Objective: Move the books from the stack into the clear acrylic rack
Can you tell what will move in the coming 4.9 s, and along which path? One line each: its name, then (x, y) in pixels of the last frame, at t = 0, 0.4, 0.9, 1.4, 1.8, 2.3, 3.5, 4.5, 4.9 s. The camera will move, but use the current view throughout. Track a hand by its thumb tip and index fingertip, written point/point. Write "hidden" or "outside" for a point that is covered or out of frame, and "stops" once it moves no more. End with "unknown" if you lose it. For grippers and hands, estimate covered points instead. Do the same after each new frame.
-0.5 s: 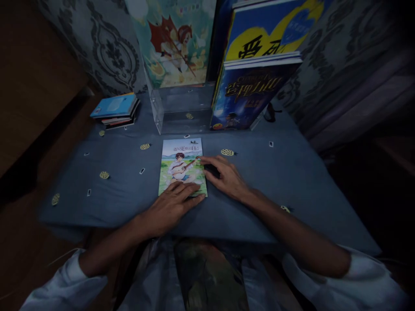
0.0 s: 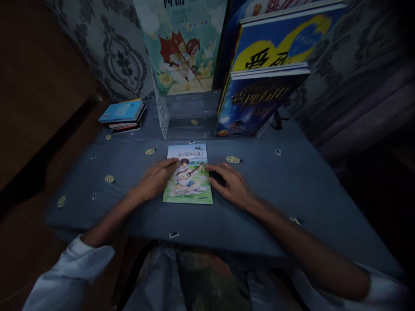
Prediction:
left hand: (169, 173)/(181, 163) (164, 159)/(175, 150) (154, 184)/(170, 176) (147, 212)/(172, 201) (176, 211)/(200, 207) (191, 211)/(214, 207) (184, 157)/(195, 152) (178, 160)/(179, 148) (180, 161)/(178, 147)
right hand: (209, 177)/(200, 167) (209, 178)/(199, 168) (207, 179)/(199, 170) (207, 179)/(199, 170) (208, 179)/(199, 170) (209, 179)/(200, 170) (209, 178)/(199, 169) (181, 164)/(175, 152) (186, 162)/(191, 145)

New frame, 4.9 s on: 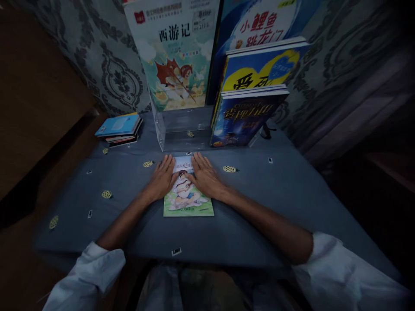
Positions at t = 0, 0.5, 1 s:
left hand: (178, 173)/(176, 159) (182, 188)/(181, 168) (187, 208)/(192, 185)
right hand: (184, 173)/(188, 156) (189, 184)/(192, 164) (190, 199)/(191, 175)

